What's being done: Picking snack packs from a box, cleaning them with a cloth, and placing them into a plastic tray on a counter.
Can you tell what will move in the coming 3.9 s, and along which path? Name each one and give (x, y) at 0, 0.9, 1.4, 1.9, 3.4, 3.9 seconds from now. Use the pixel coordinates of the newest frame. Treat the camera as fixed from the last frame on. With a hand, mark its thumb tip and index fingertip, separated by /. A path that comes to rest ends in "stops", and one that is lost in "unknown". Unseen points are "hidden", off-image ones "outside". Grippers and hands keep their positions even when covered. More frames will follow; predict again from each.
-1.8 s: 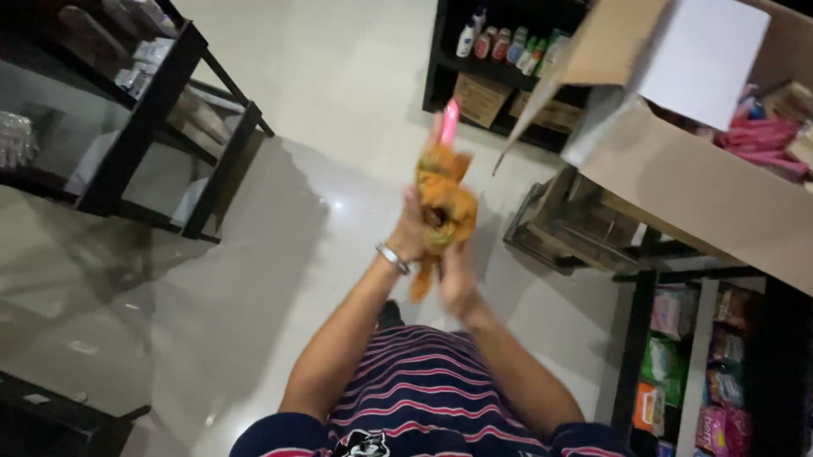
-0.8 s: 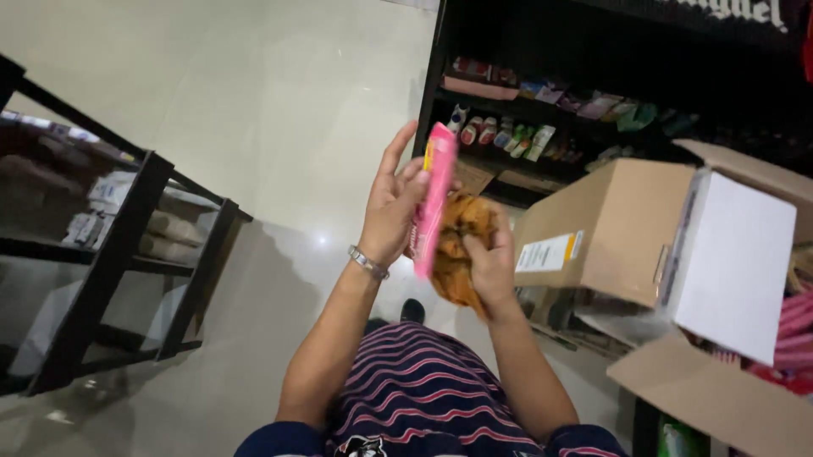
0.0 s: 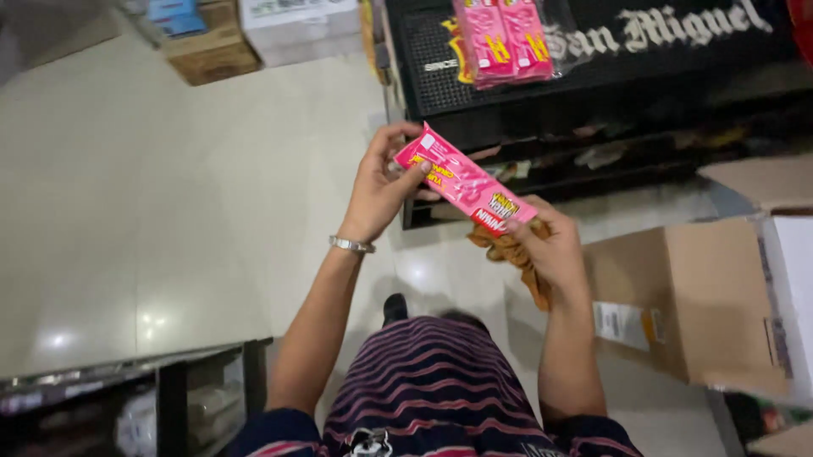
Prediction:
orange cleaning cloth: (514, 251) (629, 56) outside (583, 1) outside outside
pink wafer snack pack: (465, 183) (538, 56) outside (550, 0) hidden hidden
left hand: (427, 160)/(418, 124) (547, 53)/outside outside (556, 23)/outside outside outside
right hand: (510, 222)/(504, 212) (585, 58)/(631, 65) outside (572, 26)/outside outside outside

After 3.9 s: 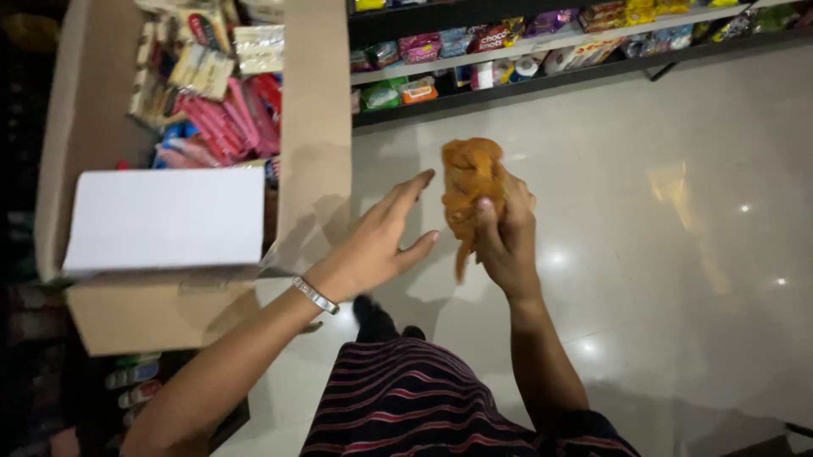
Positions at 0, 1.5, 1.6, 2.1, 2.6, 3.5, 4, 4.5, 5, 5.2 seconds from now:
orange cleaning cloth: (471, 190) (214, 50) (265, 113) (243, 189) (577, 346) (711, 190) (724, 215) (765, 313) outside outside
pink wafer snack pack: hidden (176, 84) (158, 55) (297, 201) (662, 377) outside outside outside outside outside
left hand: (437, 237)/(429, 171) (201, 86)/(172, 96) (186, 75)/(157, 86) (332, 162)/(290, 206) (681, 368)/(671, 395) outside outside outside outside outside
right hand: (487, 198)/(492, 162) (234, 5)/(208, 26) (279, 67)/(256, 81) (295, 173)/(267, 190) (577, 325)/(592, 349) (651, 198)/(689, 179) (686, 215)/(712, 210) (777, 315)/(791, 316) outside outside

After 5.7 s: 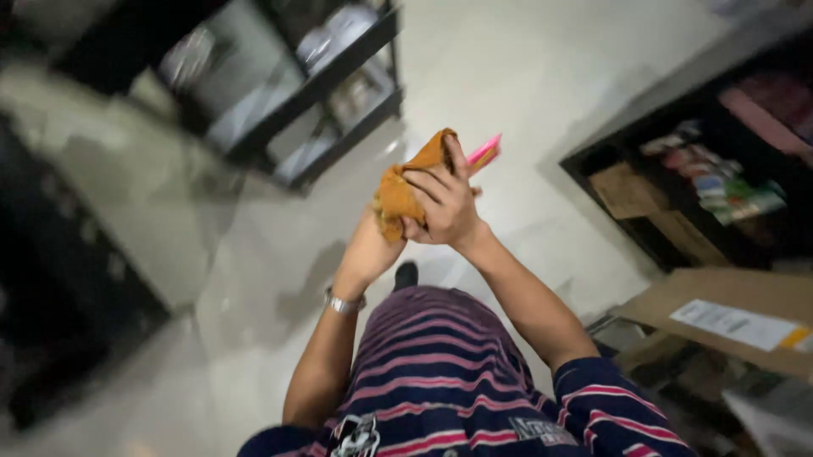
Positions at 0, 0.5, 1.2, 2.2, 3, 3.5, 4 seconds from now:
orange cleaning cloth: (406, 188) (650, 163) outside outside outside outside outside
pink wafer snack pack: (478, 157) (615, 124) outside outside outside outside outside
left hand: (410, 223)/(411, 200) (557, 132)/(584, 119) outside outside outside outside outside
right hand: (398, 216)/(411, 185) (657, 154)/(682, 148) outside outside outside outside outside

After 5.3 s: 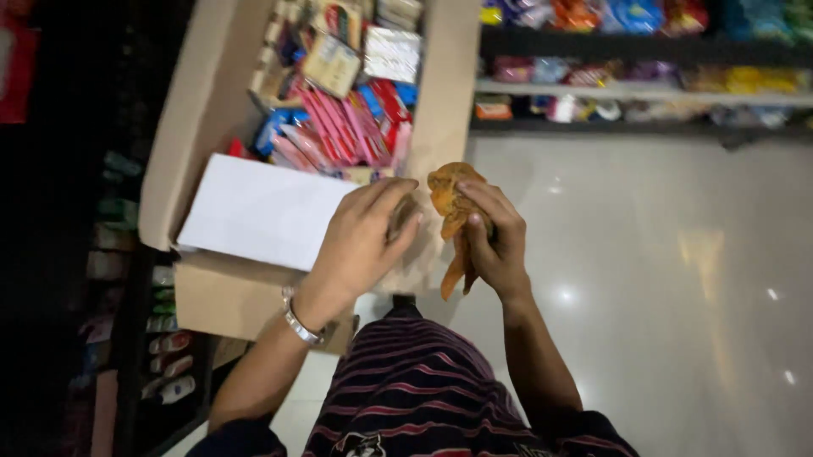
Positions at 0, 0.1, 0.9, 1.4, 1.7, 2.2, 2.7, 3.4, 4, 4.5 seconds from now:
orange cleaning cloth: (456, 209) (440, 175) (418, 66) (422, 99) (619, 306) outside (736, 387) outside outside outside
pink wafer snack pack: hidden hidden hidden (390, 97) (659, 355) outside outside outside outside outside
left hand: (418, 218)/(413, 184) (404, 189)/(392, 152) (364, 120)/(341, 105) (450, 98)/(377, 98) (723, 309)/(697, 384) outside outside outside outside outside
right hand: (473, 209)/(466, 187) (454, 167)/(444, 143) (393, 50)/(370, 45) (474, 90)/(413, 77) (658, 222)/(589, 304) outside (763, 442)/outside outside outside outside

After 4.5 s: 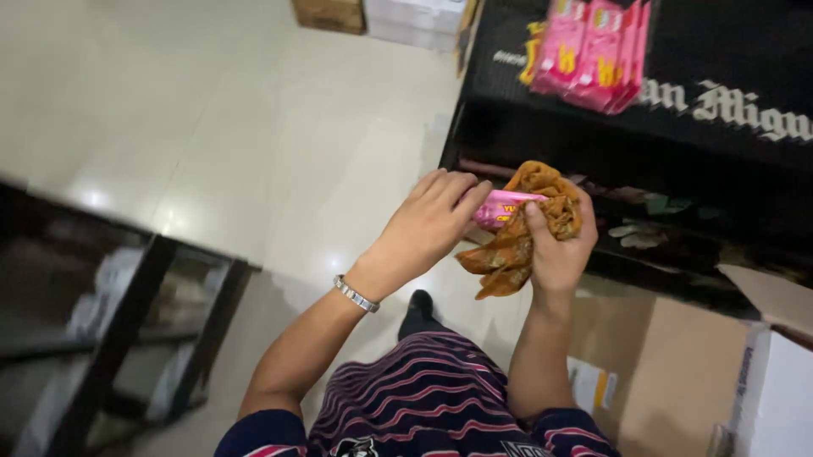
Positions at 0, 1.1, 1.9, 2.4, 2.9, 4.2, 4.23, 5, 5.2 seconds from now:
orange cleaning cloth: (531, 226) (527, 113) (558, 86) (536, 78) (473, 261) outside outside outside outside
pink wafer snack pack: (506, 208) (552, 55) (561, 57) stops
left hand: (476, 226)/(486, 185) (530, 18)/outside (553, 18)/(593, 13) (499, 33)/(532, 8) (477, 248)/(513, 270) outside outside outside outside
right hand: (530, 205)/(554, 184) (551, 107)/(581, 92) (543, 78)/(574, 69) (531, 75)/(566, 75) (462, 265)/(498, 299) outside outside outside outside

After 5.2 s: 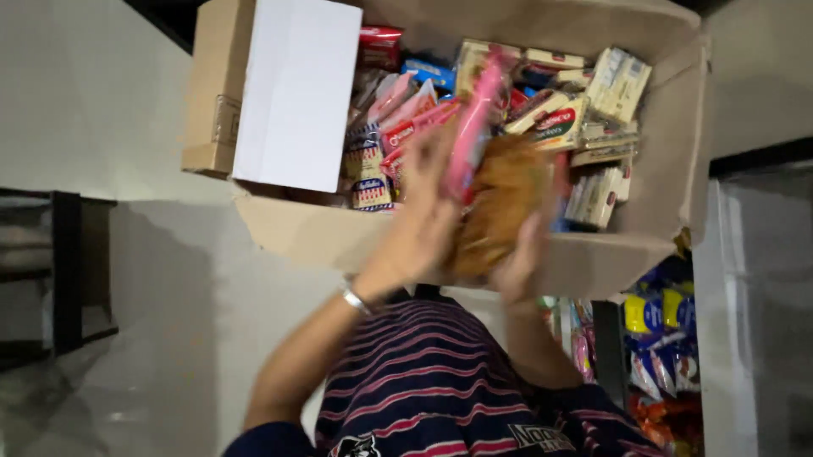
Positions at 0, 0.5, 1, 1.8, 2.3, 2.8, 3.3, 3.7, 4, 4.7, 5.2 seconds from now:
orange cleaning cloth: (499, 206) (411, 197) (264, 254) outside outside outside outside outside outside outside outside
pink wafer snack pack: (475, 124) (416, 192) (98, 260) outside outside outside outside outside outside stops
left hand: (458, 204)/(448, 126) (412, 262)/(419, 216) (81, 258)/(63, 223) outside outside outside outside outside outside outside outside
right hand: (535, 215)/(544, 167) (411, 293)/(419, 210) (273, 263)/(293, 209) outside outside outside outside outside outside outside outside

